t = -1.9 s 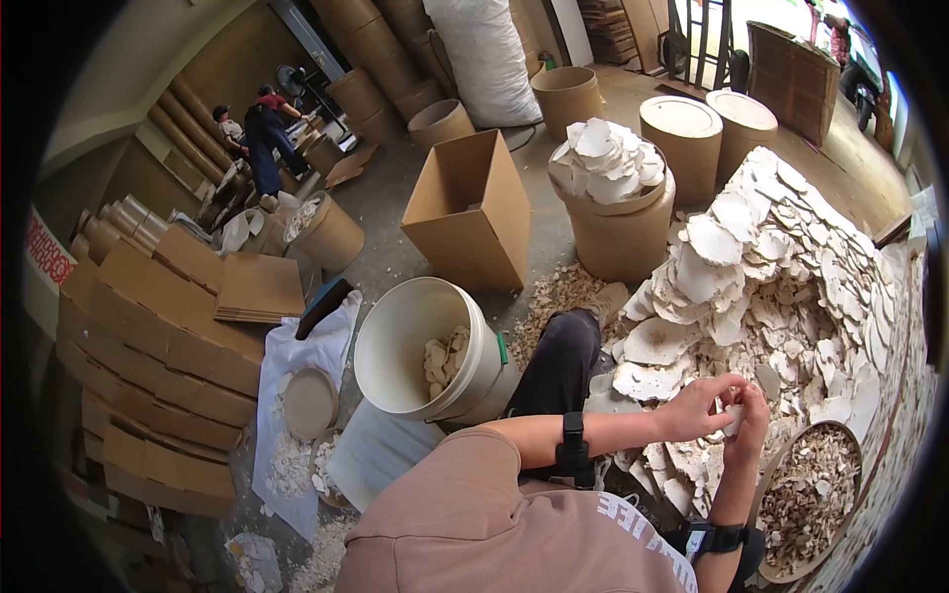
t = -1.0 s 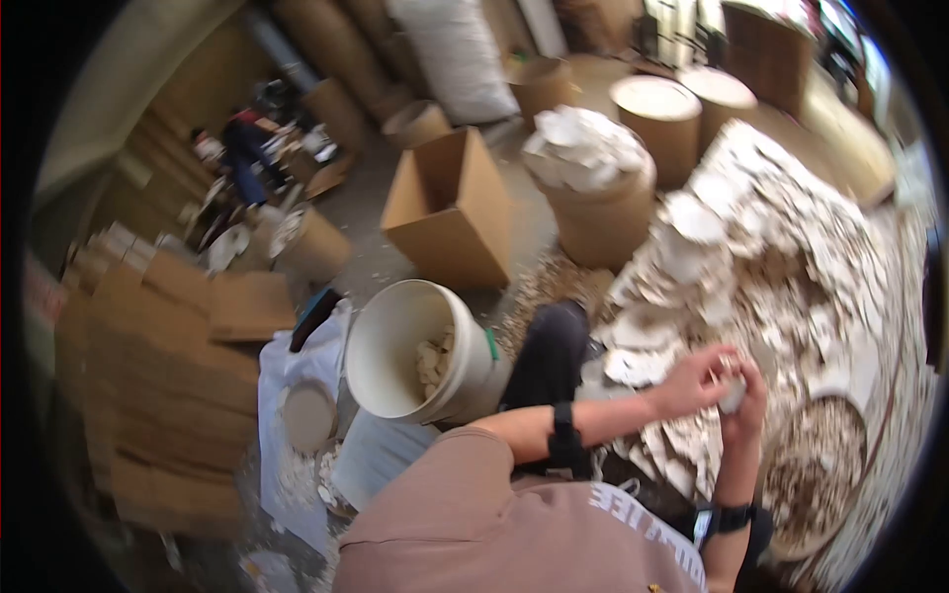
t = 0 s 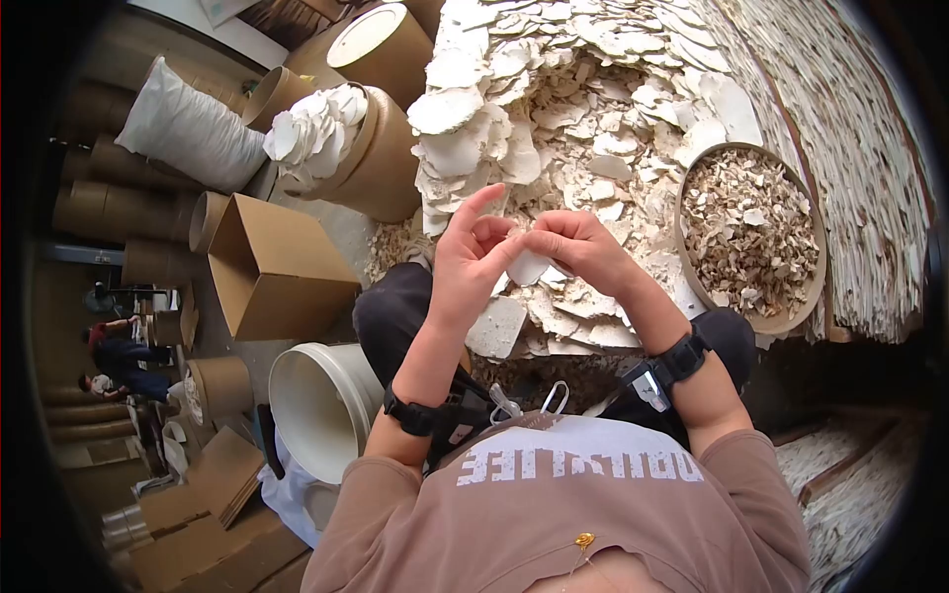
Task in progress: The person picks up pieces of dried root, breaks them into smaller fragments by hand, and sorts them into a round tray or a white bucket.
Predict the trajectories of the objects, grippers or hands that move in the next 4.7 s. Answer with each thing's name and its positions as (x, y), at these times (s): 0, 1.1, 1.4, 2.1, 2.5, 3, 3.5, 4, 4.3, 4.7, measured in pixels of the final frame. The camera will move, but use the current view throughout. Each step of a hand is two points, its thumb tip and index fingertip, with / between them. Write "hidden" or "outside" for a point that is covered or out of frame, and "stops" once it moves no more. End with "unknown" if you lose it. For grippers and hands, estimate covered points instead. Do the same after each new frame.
rounded white dried root slice: (526, 261) (511, 249) (512, 246) (514, 238) (504, 246) (499, 244) (492, 232) (512, 237) (508, 249) (521, 240)
left hand: (522, 239)/(502, 188) (514, 248)/(518, 203) (477, 238)/(477, 218) (504, 264)/(484, 211) (504, 247)/(477, 199) (506, 248)/(491, 207) (483, 228)/(465, 198) (492, 243)/(481, 211) (499, 249)/(480, 214) (514, 244)/(493, 208)
right hand: (530, 235)/(540, 257) (535, 225)/(536, 231) (586, 177)/(591, 197) (531, 234)/(535, 248) (524, 246)/(537, 261) (525, 233)/(535, 248) (536, 220)/(525, 233) (528, 221)/(533, 243) (522, 230)/(536, 245) (545, 206)/(557, 225)

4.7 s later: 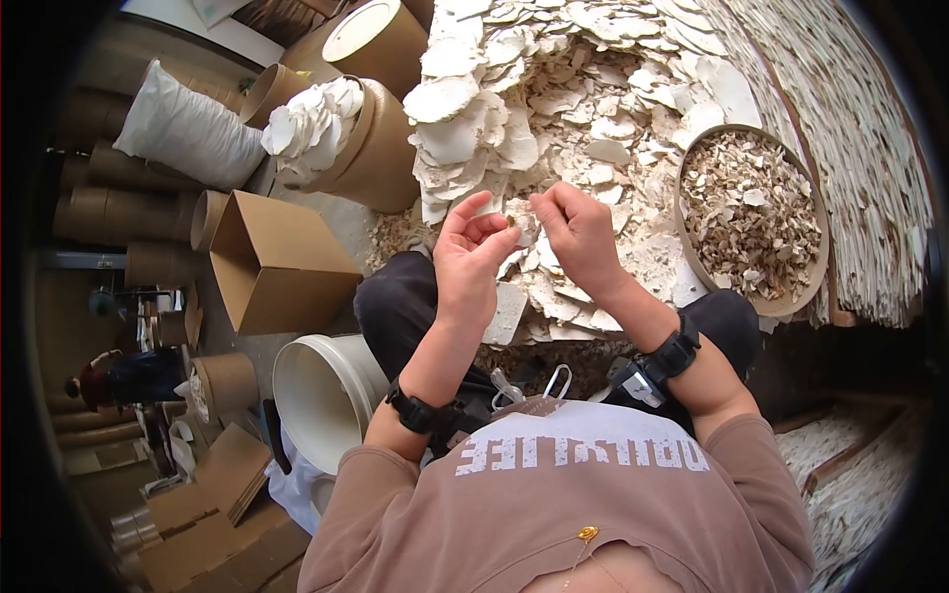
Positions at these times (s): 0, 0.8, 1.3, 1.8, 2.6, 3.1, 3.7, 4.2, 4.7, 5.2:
rounded white dried root slice: (517, 228) (511, 220) (498, 215) (520, 232) (505, 241) (518, 249) (478, 220) (478, 227) hidden hidden
left hand: (511, 233)/(489, 197) (510, 229)/(486, 194) (495, 215)/(470, 188) (515, 228)/(495, 184) (514, 243)/(490, 186) (516, 262)/(502, 196) (469, 221)/(462, 191) (472, 232)/(461, 208) (291, 354)/(268, 342) (260, 263)/(250, 226)
right hand: (541, 193)/(554, 213) (524, 221)/(525, 232) (572, 173)/(577, 187) (535, 214)/(526, 222) (516, 232)/(526, 228) (538, 221)/(538, 234) (528, 217)/(526, 229) (566, 175)/(567, 188) (584, 164)/(582, 183) (755, 142)/(756, 149)

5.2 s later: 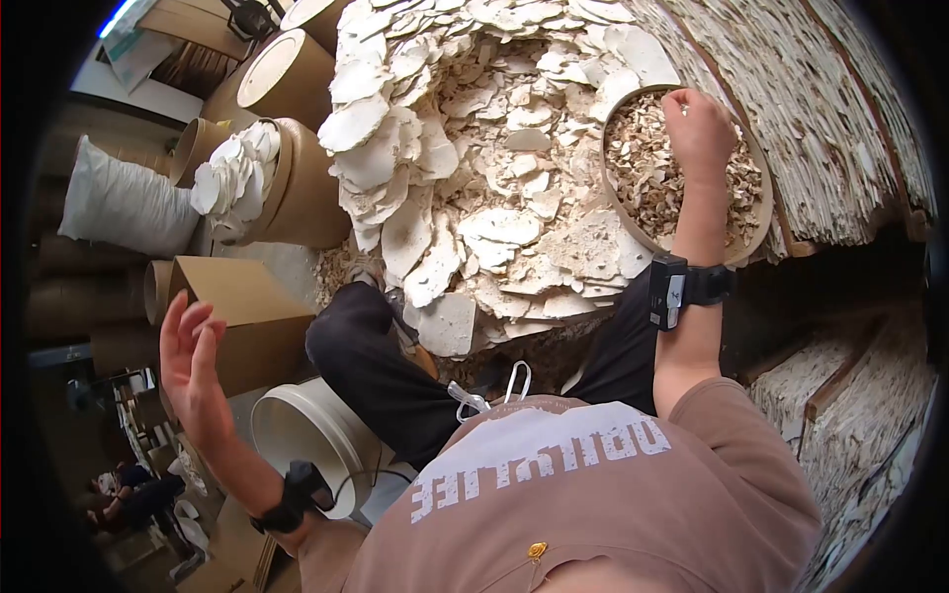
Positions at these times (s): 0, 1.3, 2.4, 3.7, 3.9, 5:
long pointed dried root slice: hidden hidden hidden (532, 164) (534, 162) (498, 126)
left hand: (204, 331)/(187, 295) (500, 133)/(498, 117) (484, 135)/(488, 130) (515, 169)/(519, 152) (513, 172)/(519, 148) (500, 127)/(485, 95)
right hand: (672, 98)/(675, 104) (564, 103)/(553, 105) (554, 120)/(550, 113) (638, 90)/(634, 77) (633, 93)/(628, 80) (527, 128)/(528, 138)

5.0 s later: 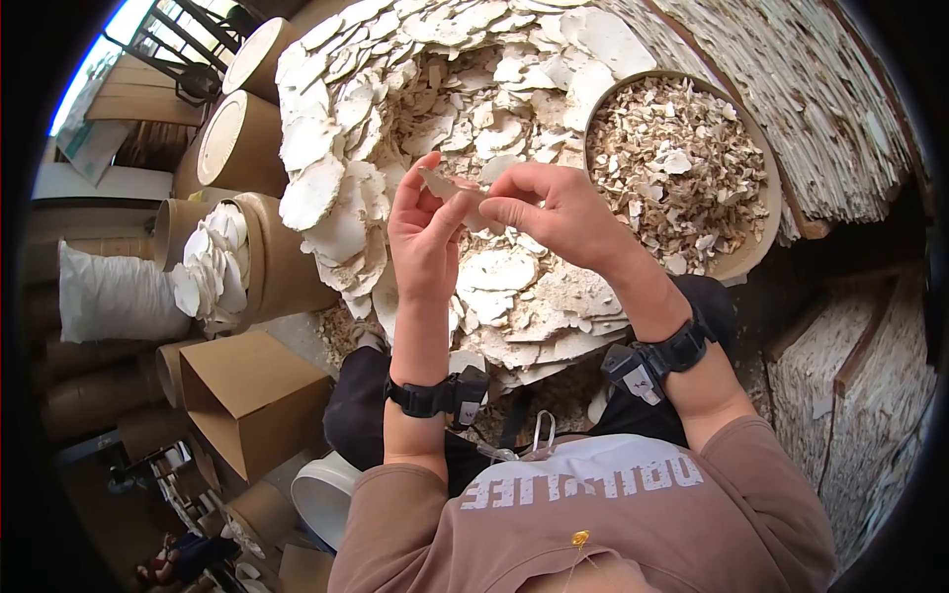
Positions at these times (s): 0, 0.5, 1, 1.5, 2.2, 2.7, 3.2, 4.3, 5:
long pointed dried root slice: (458, 196) (464, 214) (461, 222) (459, 232) (447, 240) (433, 230) (436, 244) (459, 272) (458, 281)
left hand: (461, 197)/(436, 155) (455, 216)/(436, 168) (440, 216)/(430, 183) (449, 228)/(439, 191) (438, 243)/(439, 202) (428, 237)/(412, 204) (428, 244)/(429, 213) (446, 261)/(444, 231) (435, 265)/(439, 228)
right hand: (493, 195)/(497, 202) (486, 213)/(498, 236) (482, 223)/(503, 253) (476, 229)/(502, 261) (478, 237)/(486, 265) (457, 264)/(474, 276) (496, 213)/(484, 237) (464, 253)/(469, 277) (470, 256)/(479, 279)

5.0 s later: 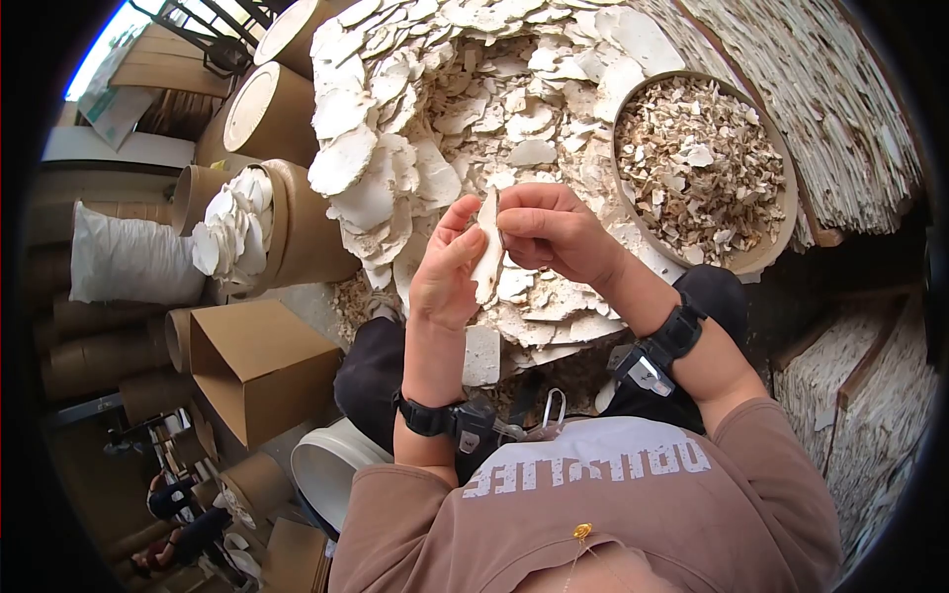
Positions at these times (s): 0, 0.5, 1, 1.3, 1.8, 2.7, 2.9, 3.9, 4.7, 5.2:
long pointed dried root slice: (489, 242) (484, 237) (470, 231) (412, 230) (451, 250) (441, 240) (451, 239) (276, 406) hidden hidden
left hand: (468, 226)/(473, 193) (471, 227)/(464, 193) (455, 220)/(449, 192) (394, 222)/(378, 209) (443, 251)/(430, 227) (461, 259)/(430, 223) (465, 255)/(427, 219) (294, 425)/(257, 396) (469, 200)/(473, 172) (509, 175)/(502, 152)
right hand: (505, 215)/(512, 238) (522, 190)/(514, 212) (536, 161)/(534, 179) (476, 218)/(479, 242) (464, 271)/(482, 285) (477, 256)/(478, 258) (480, 247)/(485, 245) (524, 147)/(529, 174) (699, 94)/(704, 95) (631, 112)/(631, 115)

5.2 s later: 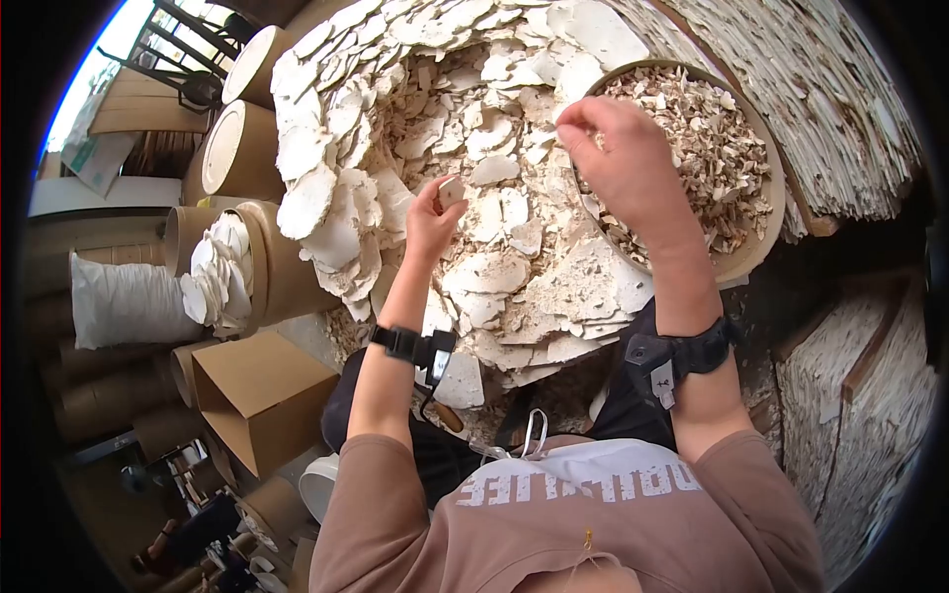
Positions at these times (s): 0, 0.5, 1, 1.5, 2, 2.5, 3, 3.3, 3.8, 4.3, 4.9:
small white dried root piece: (451, 191) (460, 211) (471, 220) (406, 195) hidden hidden hidden hidden hidden hidden hidden
flat angular dried root slice: hidden hidden hidden hidden hidden hidden (487, 199) (466, 207) (456, 218) (423, 234) (432, 237)
left hand: (467, 201)/(457, 177) (464, 218)/(434, 147) (465, 227)/(426, 150) (393, 217)/(377, 173) (313, 481)/(289, 471) (464, 252)/(458, 224) (477, 210)/(463, 183) (448, 226)/(445, 211) (430, 239)/(385, 207) (421, 246)/(352, 194) (438, 247)/(379, 191)
right hand: (568, 129)/(571, 131) (490, 202)/(491, 191) (512, 166)/(498, 171) (559, 113)/(559, 124) (706, 81)/(707, 79) (660, 82)/(665, 72) (606, 97)/(607, 100) (485, 178)/(507, 216) (478, 220)/(494, 241) (467, 220)/(473, 215) (473, 197)/(472, 192)

